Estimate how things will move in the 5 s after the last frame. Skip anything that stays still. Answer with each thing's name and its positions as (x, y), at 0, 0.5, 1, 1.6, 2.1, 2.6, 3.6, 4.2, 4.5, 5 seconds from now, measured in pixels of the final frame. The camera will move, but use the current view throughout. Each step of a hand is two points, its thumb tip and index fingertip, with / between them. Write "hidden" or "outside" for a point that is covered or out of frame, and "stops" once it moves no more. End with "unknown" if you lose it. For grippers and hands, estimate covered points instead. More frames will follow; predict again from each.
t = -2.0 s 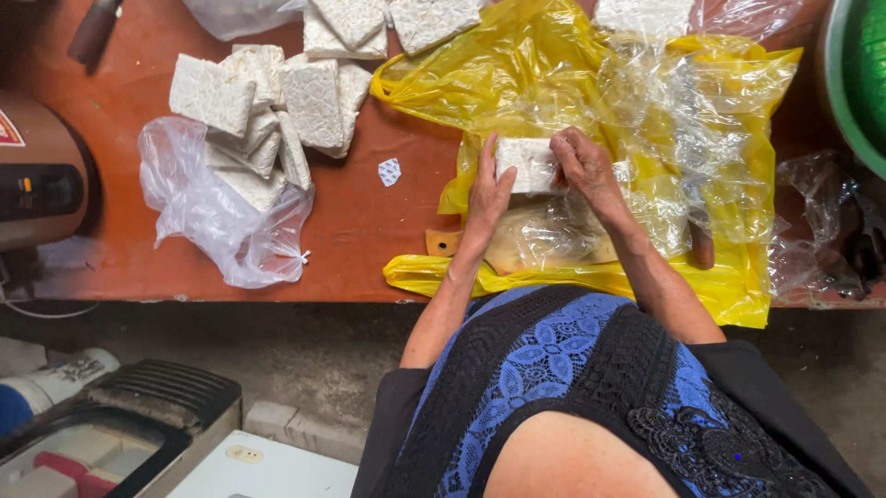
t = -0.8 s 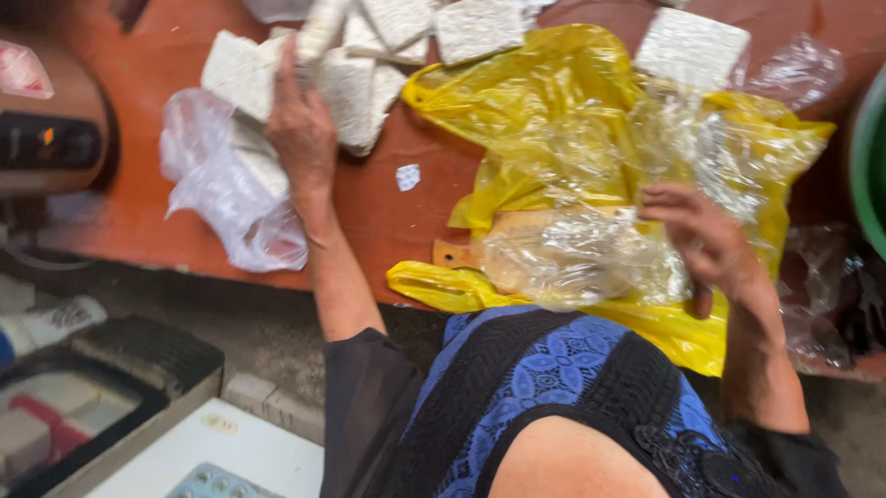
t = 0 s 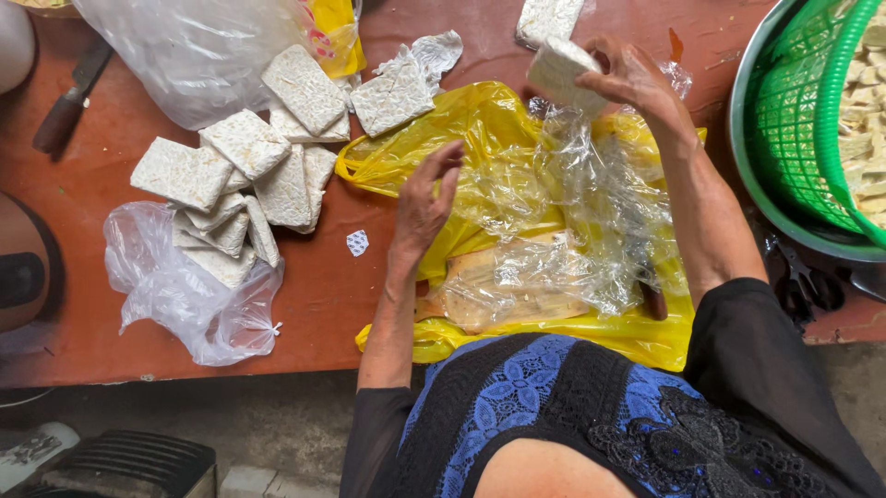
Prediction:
white tempeh block: (565, 75) (506, 208) (510, 243) (539, 250) (527, 236) (534, 253) (502, 221) (407, 161) (330, 134) (256, 120)
white tempeh block: (550, 18) (550, 18) (550, 18) (550, 18) (550, 18) (550, 18) (550, 18) (550, 18) (550, 18) outside
left hand: (455, 172)/(459, 146) (470, 181)/(503, 183) (481, 214)/(520, 214) (528, 243)/(526, 200) (525, 236)/(506, 201) (530, 257)/(533, 219) (487, 224)/(472, 194) (374, 190)/(355, 166) (315, 164)/(282, 147) (312, 151)/(292, 119)
right hand: (579, 85)/(585, 61) (560, 232)/(558, 222) (548, 204)/(541, 204) (580, 196)/(571, 193) (561, 193)/(564, 185) (566, 205)/(559, 200) (519, 184)/(525, 190) (548, 243)/(549, 242) (549, 261)/(522, 231) (528, 0)/outside

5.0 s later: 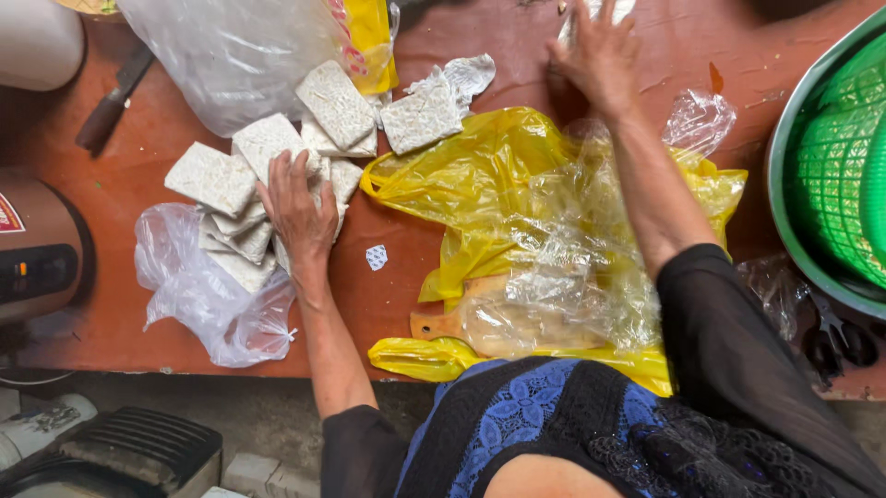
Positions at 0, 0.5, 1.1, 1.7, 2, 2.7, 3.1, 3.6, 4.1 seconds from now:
white tempeh block: (598, 14) (482, 215) (522, 317) (522, 313) (528, 326) (506, 300) (493, 272) (460, 259) (238, 224)
bunch of crumpled clear plastic wrappers: (588, 242) (588, 242) (588, 242) (588, 242) (588, 242) (588, 242) (588, 242) (588, 242) (646, 299)
left hand: (328, 189)/(310, 159) (451, 187)/(499, 193) (504, 312)/(516, 268) (509, 318)/(509, 284) (512, 323)/(516, 289) (491, 285)/(497, 262) (501, 283)/(485, 253) (432, 273)/(427, 250) (278, 254)/(244, 229)
right hand: (557, 48)/outside (525, 234)/(482, 190) (550, 276)/(546, 268) (564, 279)/(560, 280) (572, 288)/(565, 295) (523, 294)/(522, 292) (507, 267)/(512, 260) (545, 243)/(550, 246) (707, 260)/(706, 258)

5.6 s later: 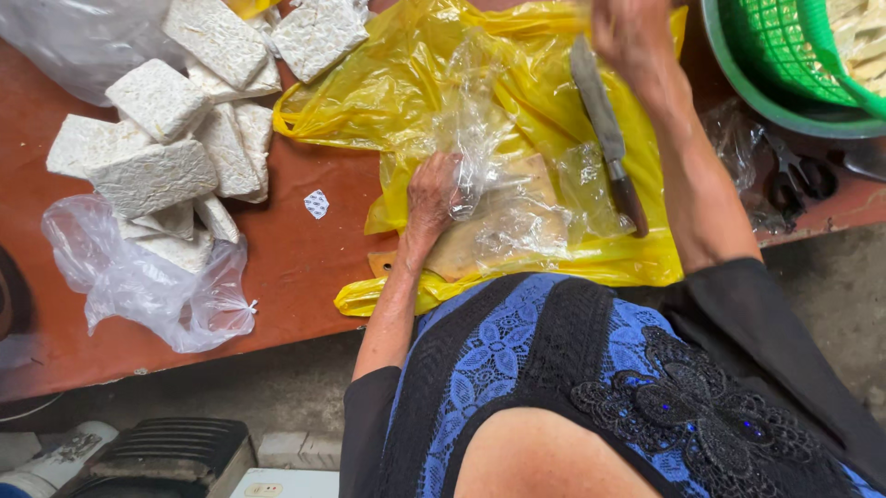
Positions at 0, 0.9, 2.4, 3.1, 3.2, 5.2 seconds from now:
bunch of crumpled clear plastic wrappers: (473, 145) (511, 206) (445, 194) (370, 171) (393, 163) outside
left hand: (460, 181)/(460, 156) (471, 198)/(478, 188) (424, 192)/(423, 169) (379, 176)/(376, 159) (405, 157)/(414, 144) unknown
right hand: (600, 14)/(593, 6) (511, 234)/(484, 195) (715, 213)/(713, 204) (481, 135)/(469, 115) (441, 148)/(436, 123) (537, 28)/outside

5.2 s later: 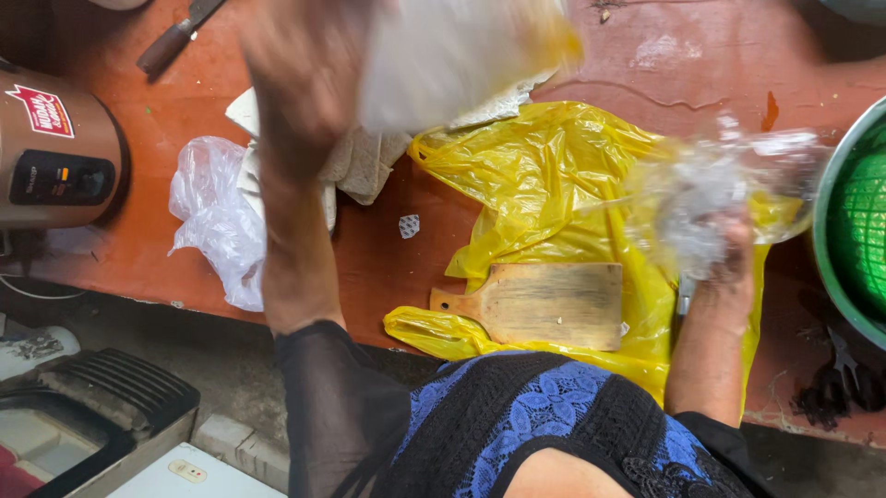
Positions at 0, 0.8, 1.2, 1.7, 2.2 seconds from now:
bunch of crumpled clear plastic wrappers: (703, 205) (452, 233) hidden hidden hidden
large translucent plastic bag with yellow label: hidden (485, 189) (507, 213) (510, 234) (535, 226)
right hand: (680, 214)/(673, 175) (452, 223)/(435, 201) (511, 263)/(493, 242) (612, 264)/(619, 227) (502, 267)/(495, 249)

